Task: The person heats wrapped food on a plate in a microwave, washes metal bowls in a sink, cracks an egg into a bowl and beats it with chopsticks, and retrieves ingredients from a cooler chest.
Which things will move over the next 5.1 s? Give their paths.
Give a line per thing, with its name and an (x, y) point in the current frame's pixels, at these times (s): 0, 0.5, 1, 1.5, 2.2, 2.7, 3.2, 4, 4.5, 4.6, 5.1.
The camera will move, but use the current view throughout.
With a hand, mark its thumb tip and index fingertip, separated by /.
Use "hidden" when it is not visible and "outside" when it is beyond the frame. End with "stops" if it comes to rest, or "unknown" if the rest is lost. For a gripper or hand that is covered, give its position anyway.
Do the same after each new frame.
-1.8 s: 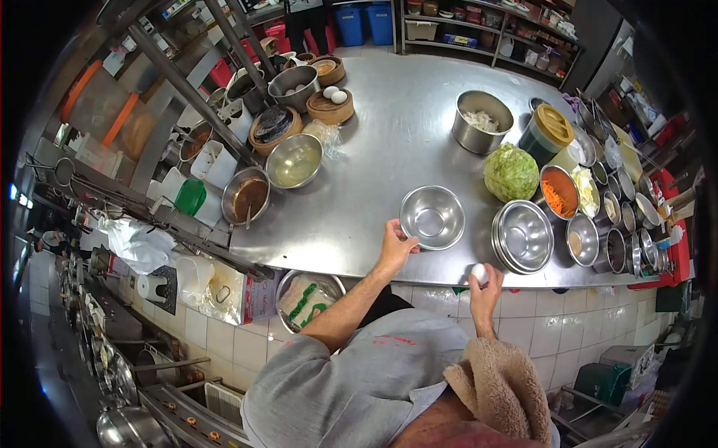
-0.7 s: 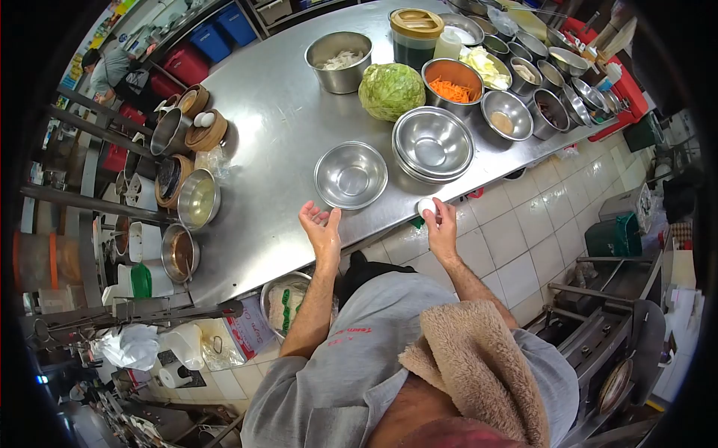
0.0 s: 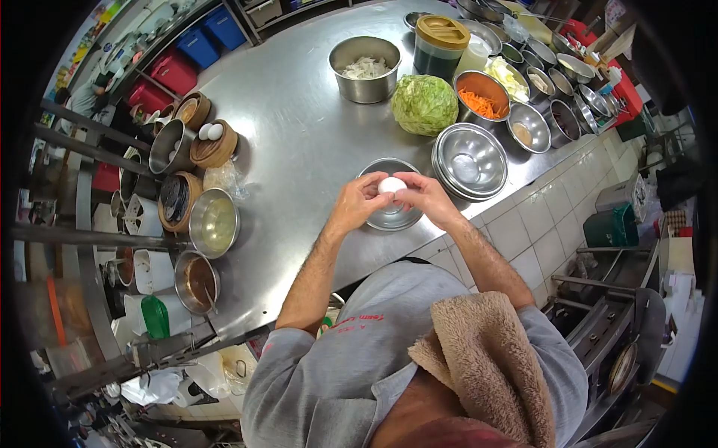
small steel mixing bowl: (389, 196) (389, 196) (389, 196) (389, 196) (389, 196) (382, 162) (580, 134) (615, 99) (617, 111) (616, 109) (615, 116)
white egg: (392, 187) (386, 182) (388, 183) (390, 174) (449, 150) (593, 220) (592, 219) (658, 208) hidden hidden hidden
left hand: (393, 198)/(388, 177) (387, 192)/(383, 173) (388, 191)/(388, 176) (382, 185)/(389, 166) (370, 181)/(355, 166) (345, 174)/(330, 159) (561, 124)/(553, 108) (606, 95)/(598, 85) (610, 112)/(605, 106) (610, 112)/(604, 107) (612, 124)/(605, 119)
right hand: (400, 189)/(395, 181) (392, 192)/(390, 175) (392, 195)/(392, 178) (405, 185)/(395, 165) (455, 136)/(433, 139) (597, 216)/(588, 209) (591, 216)/(587, 214) (652, 189)/(649, 190) (609, 55)/(606, 52) (593, 50)/(591, 48) (586, 53)/(582, 48)

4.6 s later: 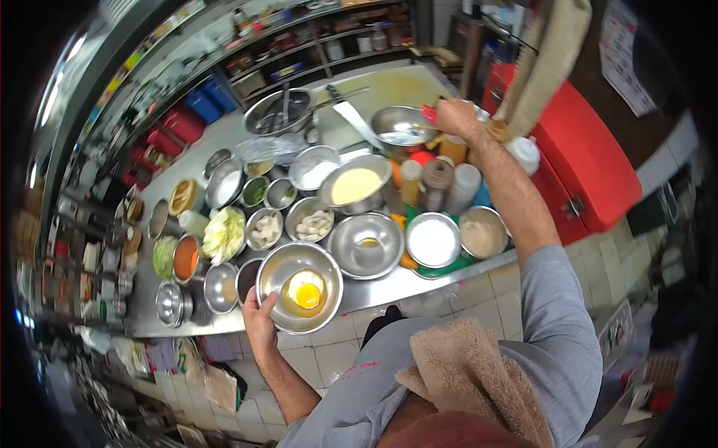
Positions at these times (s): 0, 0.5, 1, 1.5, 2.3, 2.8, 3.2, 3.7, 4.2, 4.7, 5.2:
small steel mixing bowl: (300, 287) (277, 302) (313, 327) (312, 360) (300, 397) outside outside outside outside outside outside
wooden chopsticks: (420, 128) (414, 128) (446, 157) (313, 358) (308, 370) (298, 421) outside outside outside outside outside
long-handled wire strainer: (279, 111) (279, 111) (279, 111) (279, 111) (274, 105) (176, 174) (159, 435) outside hidden hidden hidden
left hand: (273, 294)/(270, 282) (259, 314)/(253, 304) (319, 355)/(302, 341) (313, 379)/(307, 367) (313, 415)/(303, 410) outside outside outside outside outside outside
right hand: (443, 119)/(446, 116) (445, 130)/(442, 123) (378, 201)/(363, 198) (321, 333)/(314, 331) (349, 86)/(332, 88) (261, 96)/(236, 110) (175, 388)/(167, 400) outside outside outside outside

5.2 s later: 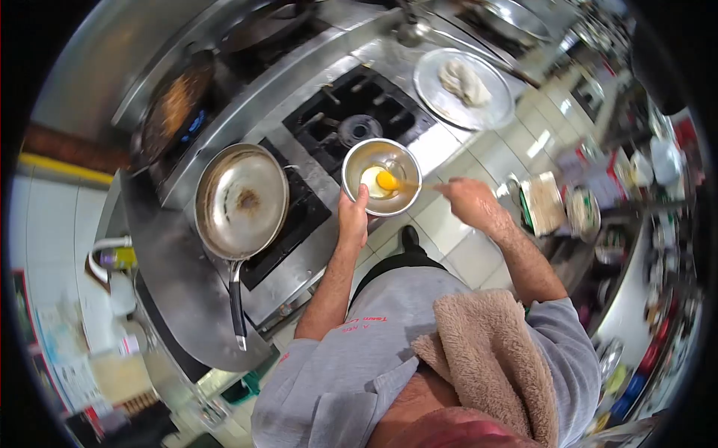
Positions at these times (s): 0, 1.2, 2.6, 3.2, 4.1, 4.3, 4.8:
small steel mixing bowl: (381, 177) (570, 340) (643, 312) (642, 323) (640, 328) stops
wooden chopsticks: (417, 185) (563, 356) (629, 328) (630, 338) (631, 332) (629, 333) (635, 344)
left hand: (362, 185)/(359, 176) (569, 329)/(567, 319) (646, 303)/(644, 300) (647, 316)/(645, 316) stops
right hand: (455, 193)/(436, 182) (560, 377)/(561, 368) (633, 342)/(634, 335) (632, 348)/(631, 344) (633, 346)/(633, 343) (632, 345)/(631, 343) (659, 331)/(658, 328)

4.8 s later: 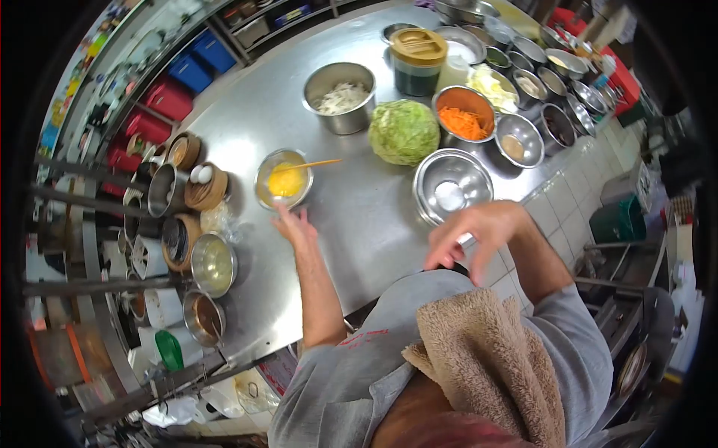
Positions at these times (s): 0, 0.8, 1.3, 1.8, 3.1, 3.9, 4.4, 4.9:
steel mixing bowl: (453, 186) (459, 189) (513, 169) (625, 151) (654, 105) (641, 74) (623, 52) (606, 35)
left hand: (279, 204)/(278, 204) (430, 177)/(419, 172) (479, 182)/(470, 188) (619, 144)/(617, 141) (652, 100)/(651, 98) (642, 74)/(643, 74) (628, 54)/(628, 55) (612, 41)/(611, 42)
right hand: (465, 279)/(429, 268) (677, 318)/(675, 301) unknown

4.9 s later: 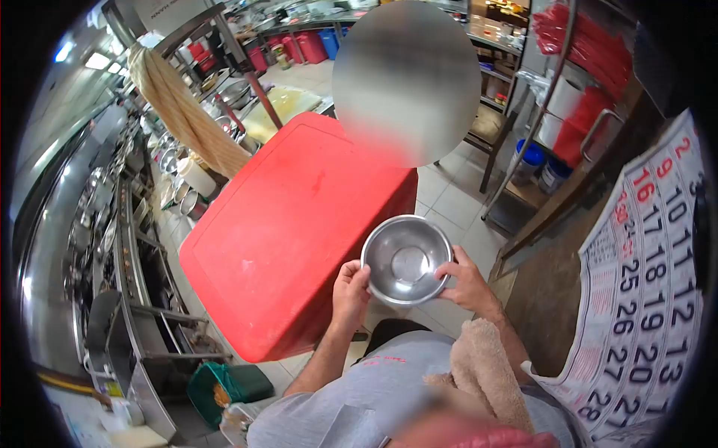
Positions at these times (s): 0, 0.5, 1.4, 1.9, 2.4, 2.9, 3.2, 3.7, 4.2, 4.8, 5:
steel mixing bowl: (407, 260) (451, 161) (412, 98) (346, 97) (294, 103) stops
red cooler chest lid: (292, 230) (307, 219) (263, 135) (250, 132) (240, 130) (234, 127) (234, 133) (232, 140) (240, 172) (306, 256) (306, 256)
plastic bag of raw meat: hidden hidden (308, 290) (308, 290) (308, 290) (304, 291) (303, 299) (270, 274) (375, 125) (324, 60) (276, 64)
left hand: (363, 269)/(359, 267) (344, 229)/(343, 234) (279, 74)/(261, 58) unknown
right hand: (430, 297)/(435, 274) (468, 185)/(474, 175) (427, 103)/(427, 100) unknown

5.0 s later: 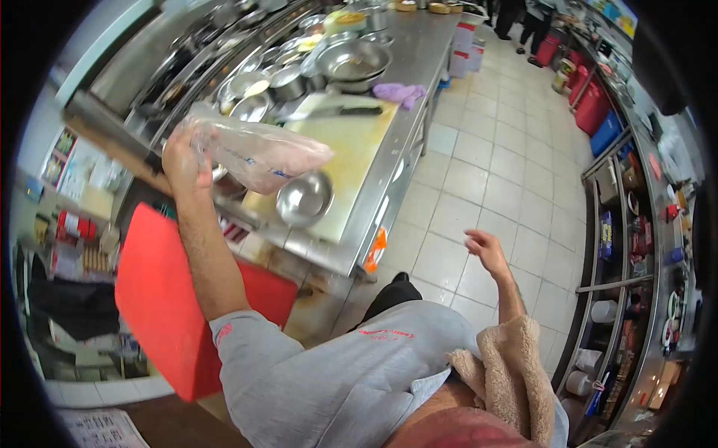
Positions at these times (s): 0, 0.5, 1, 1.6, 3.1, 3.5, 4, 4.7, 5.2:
plastic bag of raw meat: (260, 152) (333, 106) (407, 48) hidden hidden hidden hidden hidden hidden
left hand: (197, 134)/(200, 122) (335, 99)/(326, 93) (485, 75)/(480, 76) (509, 41)/(505, 40) (494, 24)/(492, 25) (485, 12)/(484, 13) (488, 0)/(487, 1) outside outside
right hand: (468, 244)/(467, 237) (506, 282)/(506, 281) (528, 102)/(527, 101) (557, 134)/(556, 136) (533, 32)/(533, 33) (512, 11)/(511, 12) (502, 4)/(502, 5) (514, 17)/(515, 18) (519, 3)/(519, 3)

